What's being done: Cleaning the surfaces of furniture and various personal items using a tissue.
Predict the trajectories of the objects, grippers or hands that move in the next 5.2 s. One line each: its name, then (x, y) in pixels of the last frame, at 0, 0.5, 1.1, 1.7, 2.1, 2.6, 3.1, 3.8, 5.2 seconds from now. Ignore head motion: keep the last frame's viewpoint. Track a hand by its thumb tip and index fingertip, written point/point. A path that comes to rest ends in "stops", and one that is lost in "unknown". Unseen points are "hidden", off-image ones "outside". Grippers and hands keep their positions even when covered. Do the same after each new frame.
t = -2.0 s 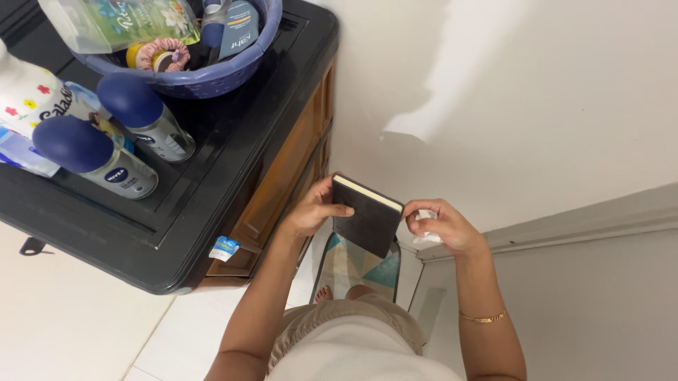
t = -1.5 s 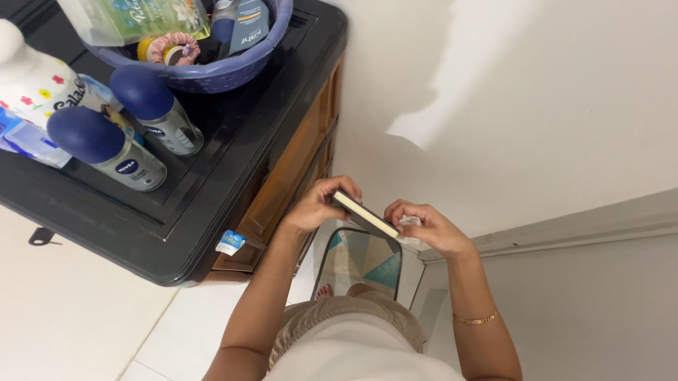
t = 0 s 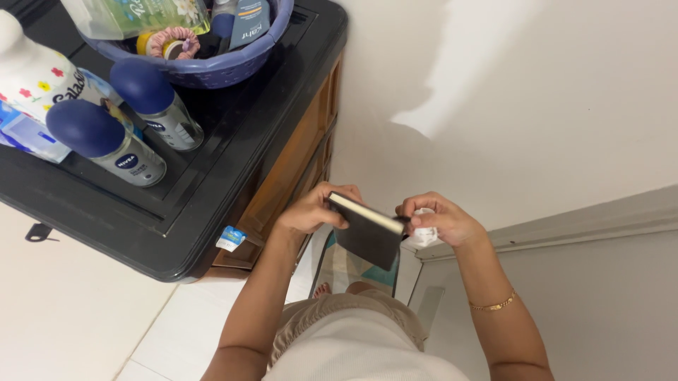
black notebook: (369, 231) (366, 218) (393, 232) (388, 212) (391, 200) (389, 201) (380, 198) (387, 196) (390, 185)
crumpled white tissue: (424, 229) (427, 207) (414, 216) (419, 212) (466, 187) (454, 197) (452, 193) (440, 207) (345, 182)
left hand: (339, 227)/(361, 211) (344, 216)/(360, 203) (395, 218)/(394, 197) (384, 192)/(371, 184) (357, 179)/(350, 176) (342, 174)/(351, 169) (342, 166)/(348, 165) (337, 168)/(348, 158) (349, 203)/(350, 189)
right hand: (415, 222)/(414, 228) (395, 219)/(399, 210) (396, 213)/(390, 196) (404, 196)/(407, 200) (460, 171)/(463, 173) (448, 184)/(454, 178) (444, 178)/(450, 173) (454, 173)/(426, 174) (341, 209)/(332, 199)

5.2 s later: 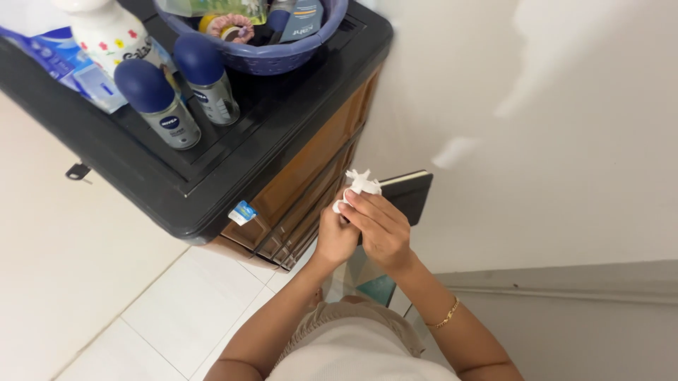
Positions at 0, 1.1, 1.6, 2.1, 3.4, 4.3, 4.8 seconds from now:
black notebook: (403, 199) (378, 233) (285, 176) (287, 131) (309, 124) (299, 116) (295, 110)
crumpled white tissue: (360, 186) (430, 162) outside outside outside outside outside
green floral tube: (220, 7) (220, 7) outside outside outside outside outside
left hand: (360, 209)/(363, 195) (351, 215)/(348, 208) (261, 144)/(266, 139) (262, 116)/(269, 113) (282, 110)/(281, 103) (274, 106)/(276, 98) (267, 105)/(278, 104)
right hand: (351, 211)/(345, 199) (432, 143)/(418, 141) outside (235, 31)/outside outside outside outside

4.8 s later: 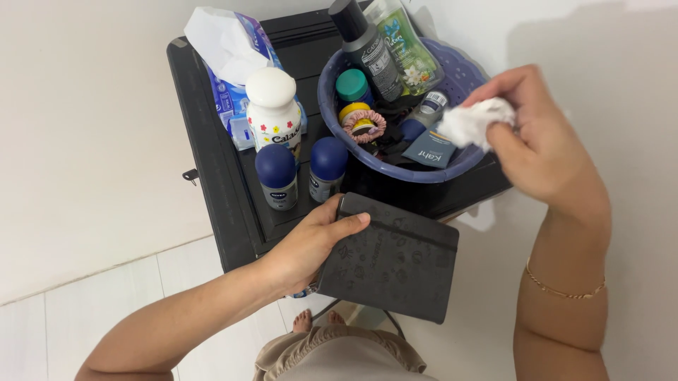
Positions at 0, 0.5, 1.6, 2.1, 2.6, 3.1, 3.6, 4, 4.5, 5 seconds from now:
black notebook: (389, 258) (384, 262) (420, 258) (436, 79) (407, 105) (386, 107) stops
crumpled white tissue: (475, 123) (420, 148) (491, 215) (502, 40) (447, 72) (365, 164) (459, 160) (557, 31) (483, 86) (477, 126)
blue-capped Nivea roll-on deodorant: (327, 169) (327, 169) (327, 169) (327, 169) (327, 169) (331, 174) (402, 154) (513, 49) (467, 79) (453, 66)
blue-capped Nivea roll-on deodorant: (278, 177) (278, 177) (278, 177) (278, 177) (278, 177) (288, 180) (318, 186) (380, 153) (418, 119) (426, 105)
left hand: (365, 216)/(374, 209) (362, 218)/(371, 203) (372, 213)/(383, 206) (348, 224)/(368, 201) (330, 228)/(344, 211) (288, 204)/(258, 160) (323, 213)/(313, 183) (384, 185)/(377, 159) (428, 143)/(402, 134) (438, 128)/(406, 122)
right hand: (494, 124)/(483, 94) (432, 150)/(407, 145) (459, 225)/(455, 220) (460, 38)/(453, 43) (418, 84)/(422, 74) (338, 191)/(324, 133) (406, 161)/(411, 125) (506, 55)/(532, 17) (447, 62)/(486, 57) (433, 114)/(438, 107)

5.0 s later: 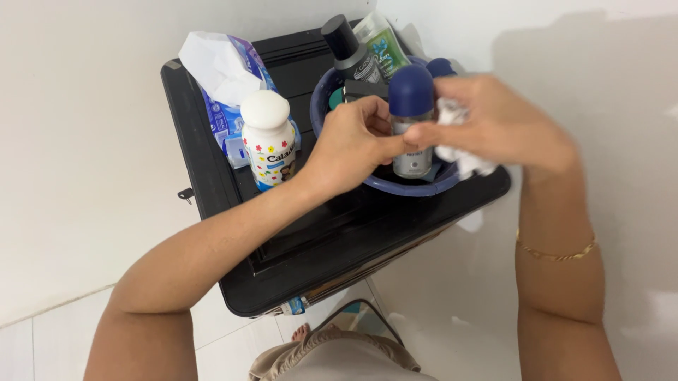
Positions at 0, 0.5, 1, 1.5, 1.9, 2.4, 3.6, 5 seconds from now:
crumpled white tissue: (460, 140) (466, 119) (458, 111) (493, 158) (501, 186) (462, 227) hidden (446, 182)
blue-capped Nivea roll-on deodorant: (411, 121) (438, 104) (430, 109) (435, 114) stops
white and blue Caladine powder bottle: (269, 141) (269, 141) (273, 145) (325, 108) (408, 110) (406, 120) (365, 48) (365, 48)
purple plastic basket: (394, 127) (394, 127) (394, 127) (394, 127) (394, 127) (394, 127) (349, 45) (348, 55)
blue tissue pack: (230, 95) (230, 95) (230, 95) (230, 95) (230, 95) (230, 95) (230, 95) (262, 136)
left hand: (422, 143)/(393, 138) (307, 152)/(274, 116) (294, 171)/(244, 120) (338, 148)/(315, 102) (422, 113)/(395, 108) (420, 115)/(368, 61) (325, 175)/(317, 140) (286, 191)/(286, 180)
right hand: (417, 130)/(423, 123) (425, 94)/(463, 101) (408, 107)/(457, 95) (477, 86)/(483, 93) (486, 126)/(483, 132) (425, 213)/(436, 185) (388, 94)/(393, 78) (443, 209)/(432, 188)

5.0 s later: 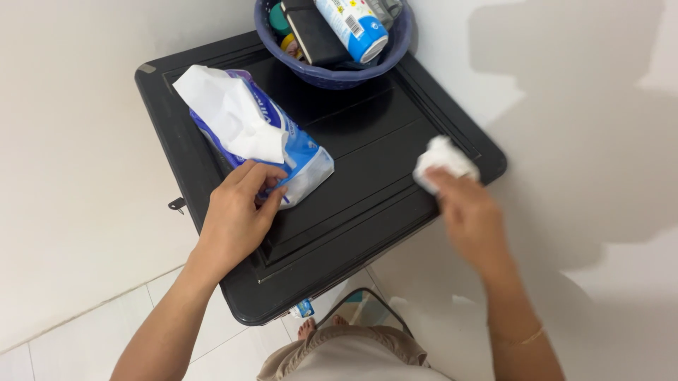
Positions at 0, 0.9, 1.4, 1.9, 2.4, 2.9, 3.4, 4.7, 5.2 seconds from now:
crumpled white tissue: (445, 164) (429, 91) (381, 132) (275, 139) (285, 180) (297, 230) (409, 174) (412, 65) (460, 137)
blue tissue pack: (254, 133) (246, 127) (191, 120) (147, 125) (159, 137) (244, 115) (271, 123) (281, 126) (273, 110)
left hand: (283, 188)/(282, 177) (261, 178)/(256, 170) (184, 166)/(178, 164) (148, 163)/(140, 167) (166, 176)/(160, 176) (240, 148)/(240, 145) (275, 173)/(273, 166) (311, 238)/(302, 226) (288, 185)/(296, 153)
right hand: (444, 192)/(431, 172) (424, 122)/(410, 106) (388, 157)/(366, 144) (274, 172)/(248, 146) (233, 181)/(222, 162) (310, 263)/(288, 256) (415, 210)/(400, 184) (423, 102)/(389, 77) (466, 166)/(452, 129)

